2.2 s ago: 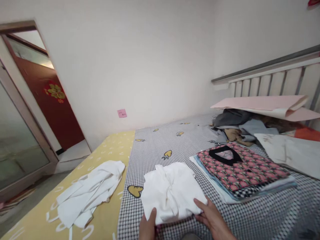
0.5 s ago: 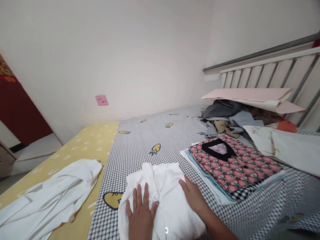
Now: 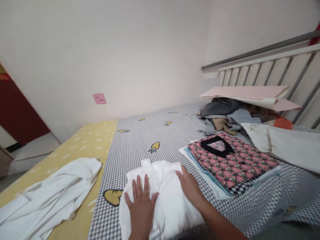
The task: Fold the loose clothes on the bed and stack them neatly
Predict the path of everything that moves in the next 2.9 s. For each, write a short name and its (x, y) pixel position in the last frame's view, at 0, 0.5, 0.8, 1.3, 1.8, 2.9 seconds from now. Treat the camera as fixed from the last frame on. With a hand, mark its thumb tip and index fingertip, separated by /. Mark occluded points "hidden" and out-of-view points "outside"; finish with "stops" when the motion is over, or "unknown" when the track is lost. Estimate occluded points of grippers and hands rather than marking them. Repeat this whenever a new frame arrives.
left hand: (152, 192)/(146, 178) (156, 190)/(152, 177) (157, 189)/(151, 177) (109, 196)/(116, 189) (134, 195)/(136, 197) (134, 195)/(130, 190)
right hand: (178, 172)/(178, 169) (177, 170)/(174, 156) (170, 182)/(166, 172) (170, 181)/(166, 172) (170, 181)/(167, 172) (177, 172)/(175, 162)

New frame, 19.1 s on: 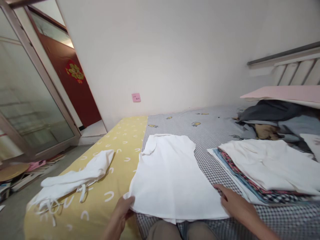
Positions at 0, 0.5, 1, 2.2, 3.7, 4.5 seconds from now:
white collared short-sleeve shirt: (173, 179) (171, 170) (171, 170) (171, 170) (170, 170) (173, 162)
right hand: (223, 194)/(213, 185) (169, 188)/(164, 177) (189, 148)/(190, 145) (183, 177)/(179, 167) (179, 173)/(178, 165) (179, 174)/(177, 166)

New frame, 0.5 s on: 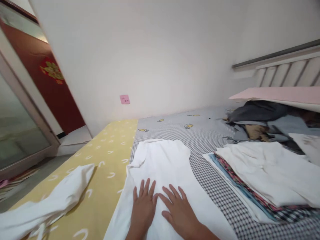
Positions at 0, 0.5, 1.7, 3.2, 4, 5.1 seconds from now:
white collared short-sleeve shirt: (165, 183) (165, 183) (165, 183) (165, 183) (167, 173) (172, 192)
left hand: (156, 193)/(157, 181) (153, 194)/(155, 181) (134, 159)/(131, 156) (149, 221)/(152, 216) (142, 149)/(142, 153) (159, 204)/(158, 189)
right hand: (164, 210)/(158, 195) (184, 155)/(185, 150) (180, 191)/(174, 179) (175, 187)/(173, 177) stops

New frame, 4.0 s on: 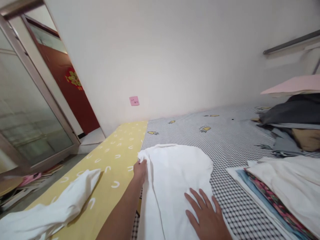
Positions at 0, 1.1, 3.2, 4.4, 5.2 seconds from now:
white collared short-sleeve shirt: (178, 188) (184, 216) (168, 196) (171, 225) (173, 234)
left hand: (148, 157)/(149, 161) (167, 232)/(165, 210) (168, 225)/(164, 210) outside unknown
right hand: (188, 210)/(184, 195) (189, 211)/(185, 193) (177, 156)/(176, 151) outside unknown

